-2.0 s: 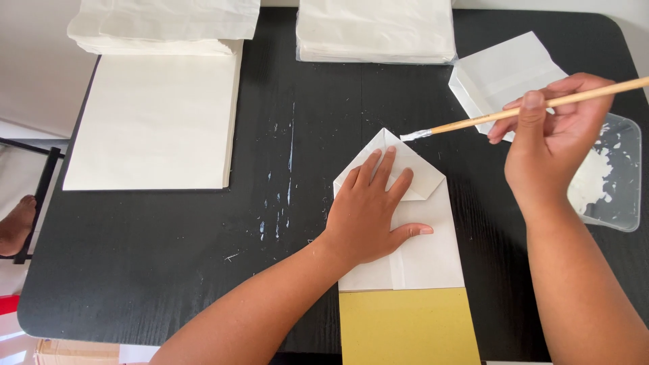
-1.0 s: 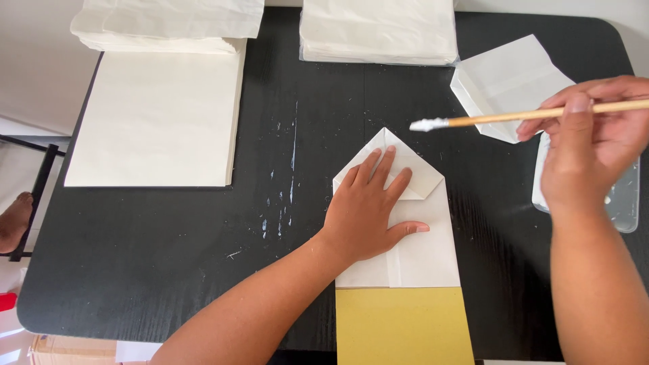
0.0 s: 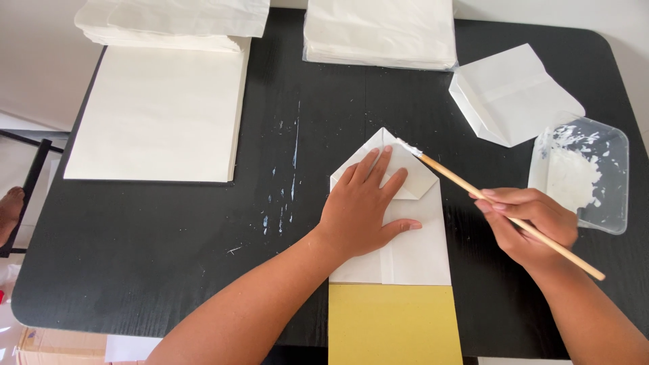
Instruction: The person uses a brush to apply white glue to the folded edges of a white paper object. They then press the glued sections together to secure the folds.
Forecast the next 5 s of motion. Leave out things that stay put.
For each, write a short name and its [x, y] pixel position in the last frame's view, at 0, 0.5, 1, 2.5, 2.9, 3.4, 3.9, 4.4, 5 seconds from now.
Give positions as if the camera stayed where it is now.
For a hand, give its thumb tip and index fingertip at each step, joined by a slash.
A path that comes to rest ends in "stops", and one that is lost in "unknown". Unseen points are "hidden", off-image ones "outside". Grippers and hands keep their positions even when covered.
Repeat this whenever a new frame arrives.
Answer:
wooden glue brush: [499, 208] [510, 207] [526, 215] [502, 168] [486, 166] [491, 159] [505, 157] [515, 160] [502, 166]
right hand: [476, 203]/[495, 214] [489, 198]/[505, 210] [497, 198]/[518, 219] [472, 157]/[487, 168] [459, 158]/[475, 164] [463, 147]/[478, 155] [480, 143]/[497, 153] [480, 143]/[496, 156] [472, 148]/[489, 160]

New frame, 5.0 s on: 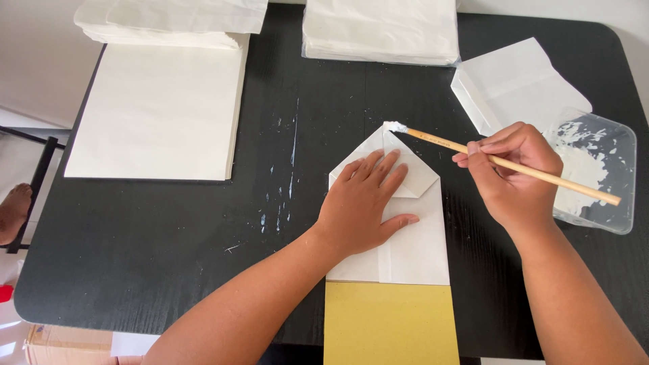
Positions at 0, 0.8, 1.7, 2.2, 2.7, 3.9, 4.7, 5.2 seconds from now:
wooden glue brush: [502, 162] [526, 168] outside outside outside [633, 138] stops
white paper bag: [385, 213] [385, 213] [385, 213] [385, 213] [385, 213] [394, 228] stops
left hand: [416, 217]/[403, 169] [416, 217]/[403, 169] [409, 211]/[407, 166] [417, 202]/[409, 167] [420, 213]/[428, 186] [389, 219]/[395, 205] [393, 196]/[396, 168] [390, 200]/[394, 183]
right hand: [471, 144]/[489, 157] [490, 149]/[508, 163] outside outside outside [407, 198]/[426, 145] [404, 211]/[406, 155] [400, 208]/[402, 181]

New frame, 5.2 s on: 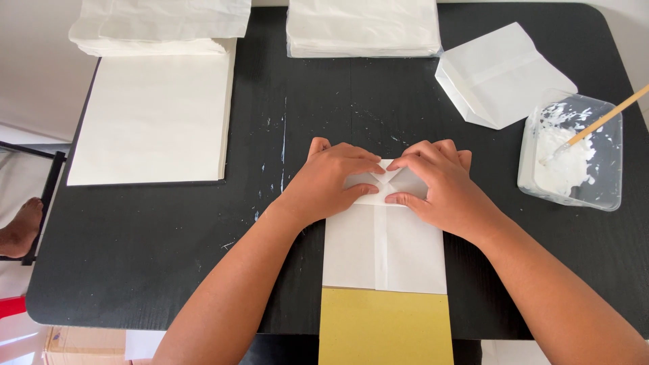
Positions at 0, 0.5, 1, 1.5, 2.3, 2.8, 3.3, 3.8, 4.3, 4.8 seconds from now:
yellow cardboard insert: [385, 330] [385, 330] [385, 330] [402, 330] [396, 328] [396, 327] [396, 327] [406, 330] [401, 329] [401, 329]
left hand: [377, 191]/[381, 174] [376, 192]/[377, 183] [376, 206]/[378, 190] [372, 204]/[365, 179] [371, 197]/[351, 164] [376, 199]/[371, 163] [377, 198]/[378, 170] [378, 196]/[381, 178] [368, 192]/[368, 183] [373, 192]/[364, 163]
right hand: [390, 199]/[390, 173] [390, 199]/[393, 186] [391, 198]/[393, 180] [390, 197]/[398, 169] [389, 190]/[397, 161] [390, 192]/[386, 165] [392, 188]/[392, 164] [389, 187]/[388, 169] [394, 187]/[396, 167] [393, 188]/[392, 164]

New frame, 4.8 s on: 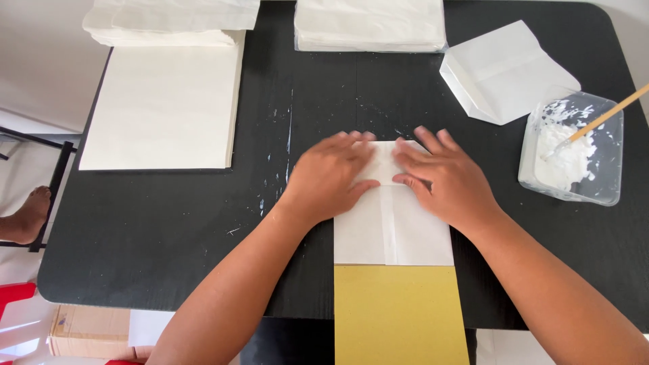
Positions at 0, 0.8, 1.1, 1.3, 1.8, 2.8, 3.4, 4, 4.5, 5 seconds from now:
white paper bag: [390, 203] [391, 202] [391, 203] [392, 204] [392, 198] [380, 209] [385, 225] [408, 202] [569, 69] [539, 78]
yellow cardboard insert: [399, 316] [407, 315] [405, 316] [405, 316] [393, 310] [369, 317] [382, 330] [379, 317] [341, 95] [328, 90]
left hand: [375, 184]/[367, 155] [374, 180]/[359, 143] [369, 181]/[355, 155] [379, 183]/[372, 151] [373, 185]/[371, 166] [376, 170]/[372, 145] [377, 186]/[367, 156] [385, 135]/[399, 136] [308, 135]/[328, 113] [309, 126]/[310, 93]
right hand: [396, 180]/[395, 156] [396, 177]/[396, 146] [398, 177]/[400, 152] [395, 177]/[389, 151] [401, 183]/[401, 163] [402, 171]/[409, 153] [404, 182]/[406, 163] [446, 150]/[442, 138] [646, 95]/[636, 114] [641, 95]/[645, 75]

